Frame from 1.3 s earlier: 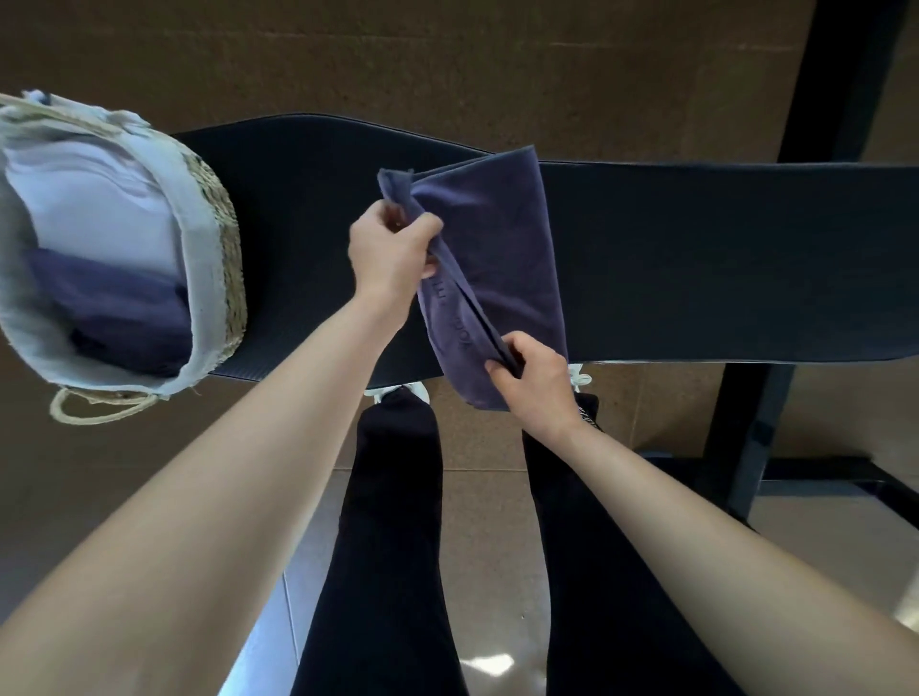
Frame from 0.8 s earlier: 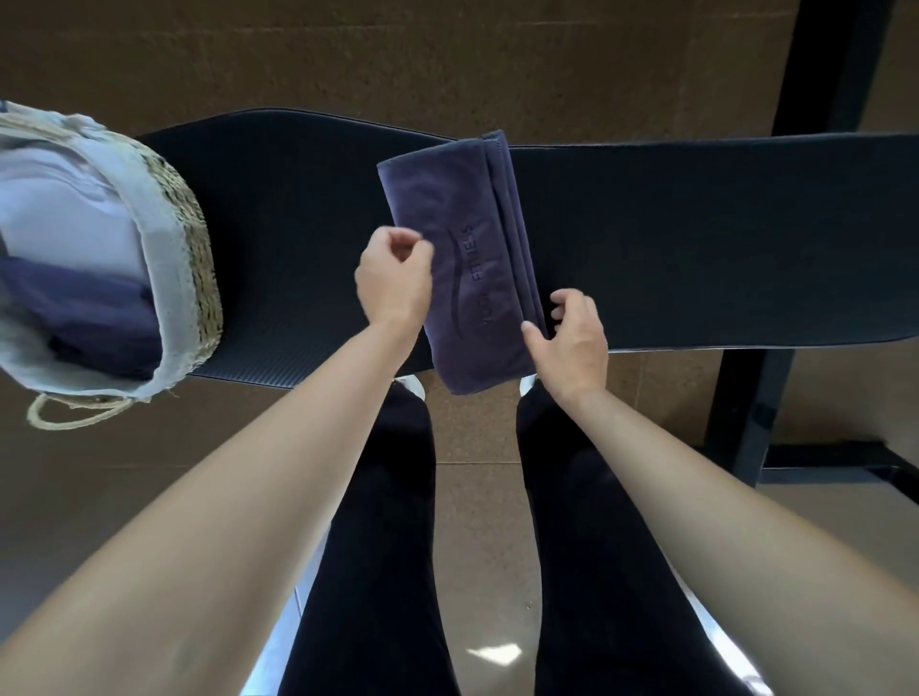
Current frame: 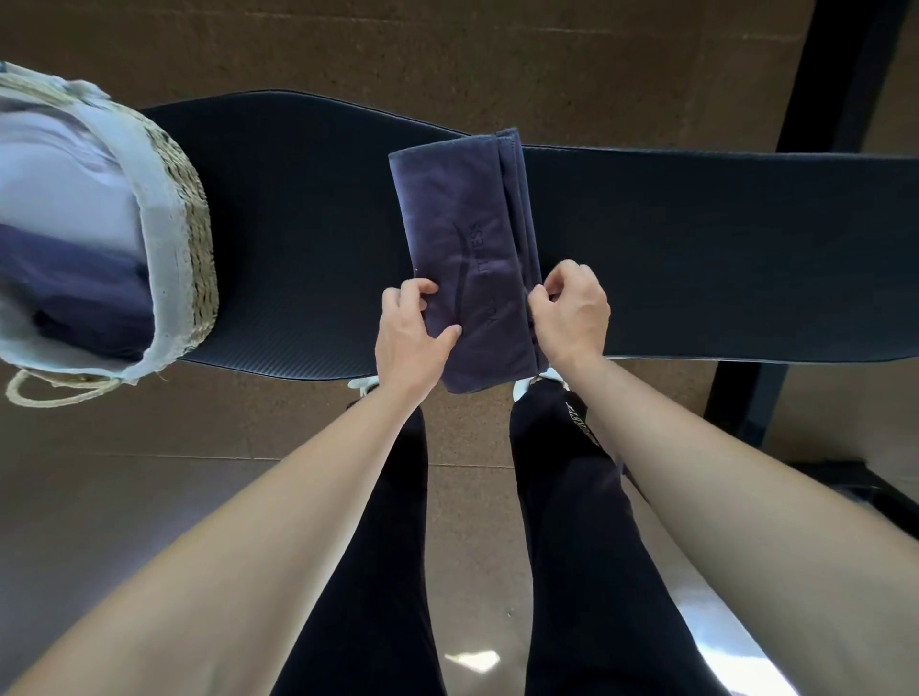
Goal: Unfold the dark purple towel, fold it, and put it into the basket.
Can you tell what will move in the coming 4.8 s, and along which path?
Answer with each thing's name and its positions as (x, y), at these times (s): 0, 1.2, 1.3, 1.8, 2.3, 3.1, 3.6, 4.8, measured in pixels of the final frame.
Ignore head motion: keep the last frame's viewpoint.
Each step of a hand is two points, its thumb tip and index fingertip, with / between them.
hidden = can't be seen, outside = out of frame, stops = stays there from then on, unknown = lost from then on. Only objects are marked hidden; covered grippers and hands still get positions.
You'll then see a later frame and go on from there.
dark purple towel: (468, 261) (459, 230) (460, 224) (462, 213) (451, 259) (83, 333) (2, 220) (30, 211)
left hand: (459, 328)/(434, 292) (401, 275)/(422, 251) (409, 264)/(424, 235) (403, 176)/(372, 187) (444, 266)/(433, 258) (54, 349)/(65, 271) outside (114, 249)/(13, 214)
right hand: (542, 287)/(547, 296) (509, 257)/(502, 245) (510, 250)/(503, 223) (505, 146)/(526, 139) (470, 253)/(497, 201) (55, 296)/(110, 280) outside/(10, 156) (33, 218)/outside

